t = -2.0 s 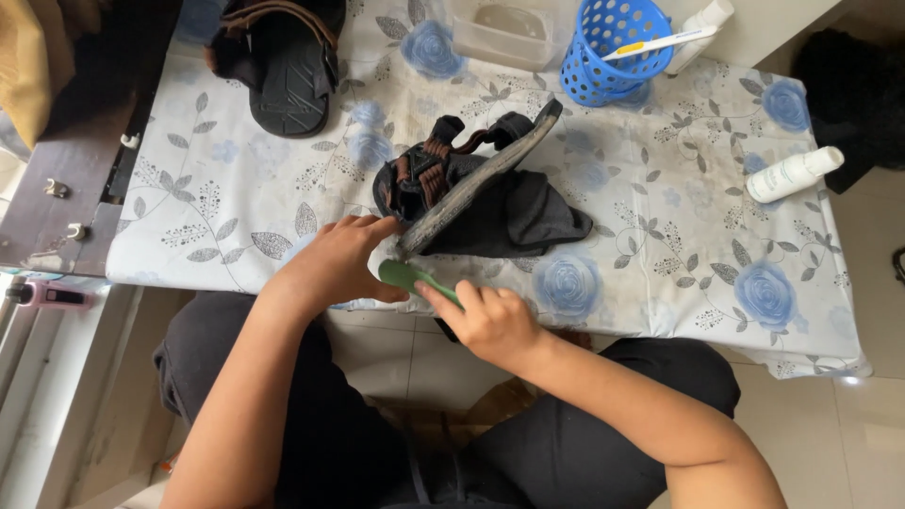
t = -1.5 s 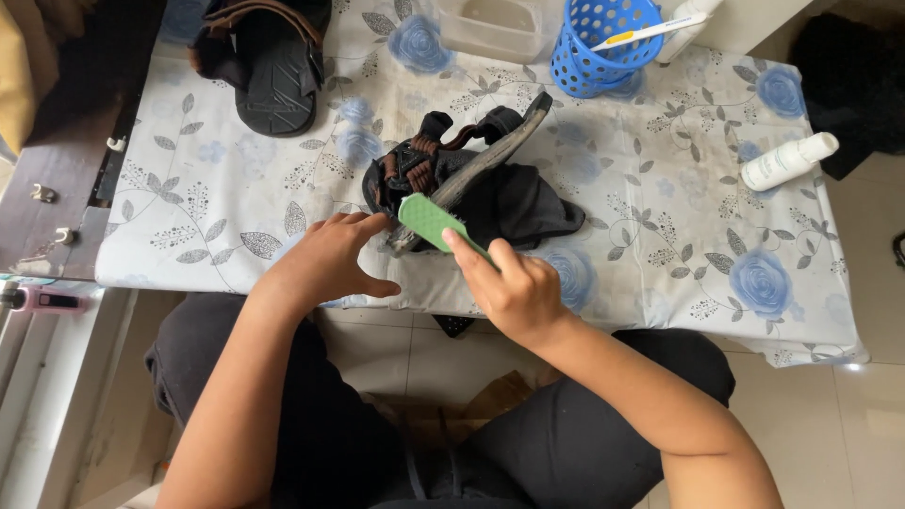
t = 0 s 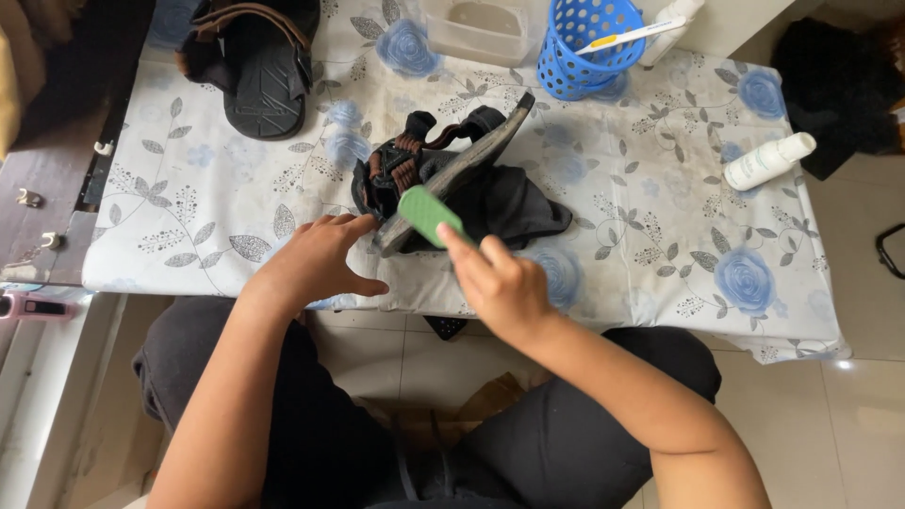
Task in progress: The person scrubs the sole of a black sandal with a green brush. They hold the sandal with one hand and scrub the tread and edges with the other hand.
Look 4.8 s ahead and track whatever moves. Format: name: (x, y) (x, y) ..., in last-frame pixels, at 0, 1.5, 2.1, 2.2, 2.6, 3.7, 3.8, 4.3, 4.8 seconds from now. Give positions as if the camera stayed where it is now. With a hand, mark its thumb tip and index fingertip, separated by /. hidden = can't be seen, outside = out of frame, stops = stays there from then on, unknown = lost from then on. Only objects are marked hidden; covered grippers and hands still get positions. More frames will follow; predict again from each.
green scrub brush: (437, 222) (395, 275) (423, 235) (423, 238) (435, 219) (443, 215) (496, 160) (466, 189) (430, 229)
left hand: (384, 294)/(375, 232) (386, 296)/(372, 229) (388, 297)/(376, 235) (389, 296)/(375, 235) (394, 255)/(378, 228) (397, 250)/(381, 228) (397, 251)/(381, 229) (399, 251)/(381, 230) (396, 266)/(379, 229)
right hand: (457, 255)/(435, 230) (435, 284)/(400, 272) (458, 264)/(431, 245) (460, 264)/(431, 245) (458, 246)/(441, 225) (471, 245)/(453, 223) (515, 192)/(500, 165) (482, 227)/(472, 207) (462, 253)/(445, 239)

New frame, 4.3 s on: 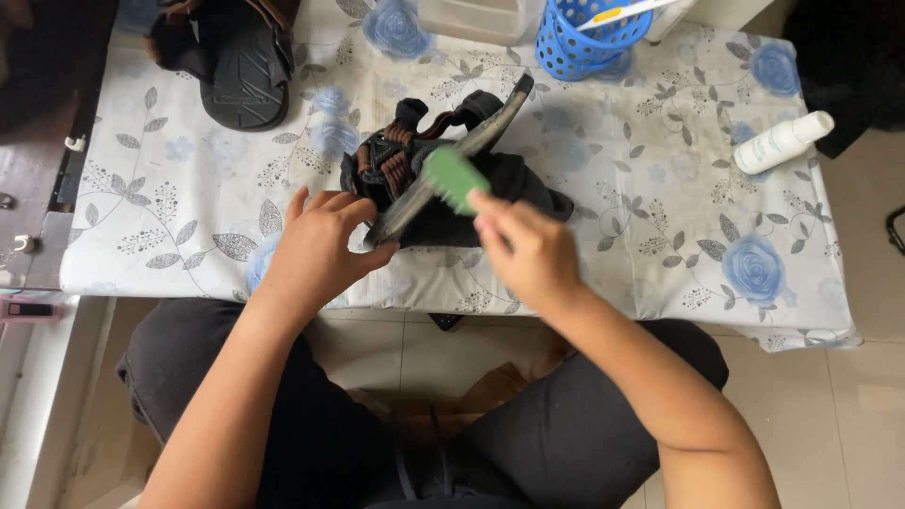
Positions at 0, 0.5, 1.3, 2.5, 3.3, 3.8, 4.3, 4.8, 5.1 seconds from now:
green scrub brush: (461, 184) (423, 228) (442, 192) (422, 209) (388, 273) (417, 227) (475, 163) (418, 231) (451, 188)
left hand: (391, 250)/(371, 228) (388, 265)/(370, 227) (388, 269)/(367, 228) (383, 273)/(367, 223) (394, 290)/(372, 225) (391, 287)/(373, 224) (390, 246)/(372, 225) (382, 255)/(364, 233) (388, 259)/(366, 232)
right hand: (478, 224)/(468, 204) (457, 253)/(438, 239) (469, 226)/(452, 208) (450, 246)/(431, 226) (416, 289)/(392, 278) (451, 255)/(425, 238) (492, 201)/(478, 175) (451, 261)/(430, 243) (472, 234)/(450, 211)

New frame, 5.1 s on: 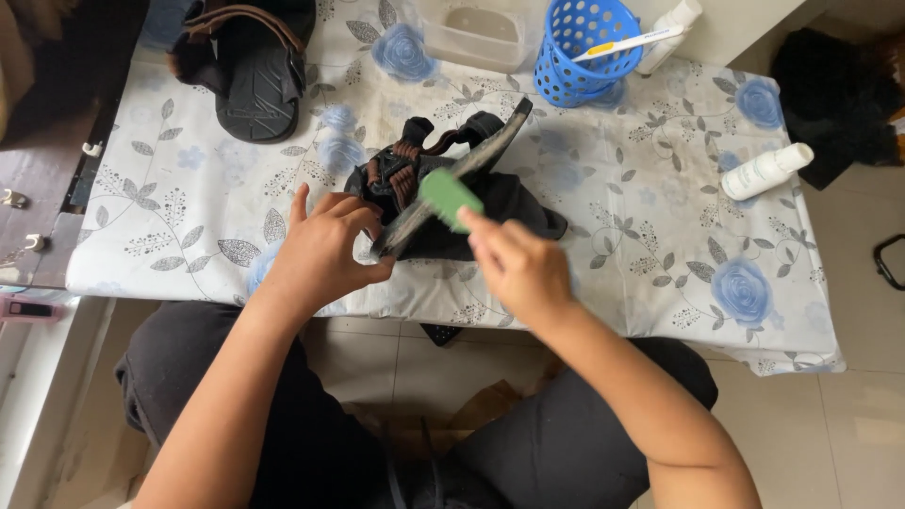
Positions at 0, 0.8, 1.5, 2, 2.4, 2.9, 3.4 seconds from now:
green scrub brush: (455, 202) (406, 274) (405, 276) (454, 203) (456, 200) (473, 189) (535, 142)
left hand: (392, 268)/(371, 241) (408, 302)/(381, 236) (408, 301)/(384, 235) (407, 287)/(380, 232) (409, 249)/(386, 227) (402, 258)/(378, 236) (400, 263)/(376, 238)
right hand: (473, 246)/(454, 223) (444, 281)/(416, 270) (432, 284)/(416, 279) (472, 238)/(457, 212) (480, 234)/(464, 213) (495, 219)/(483, 206) (548, 182)/(543, 157)

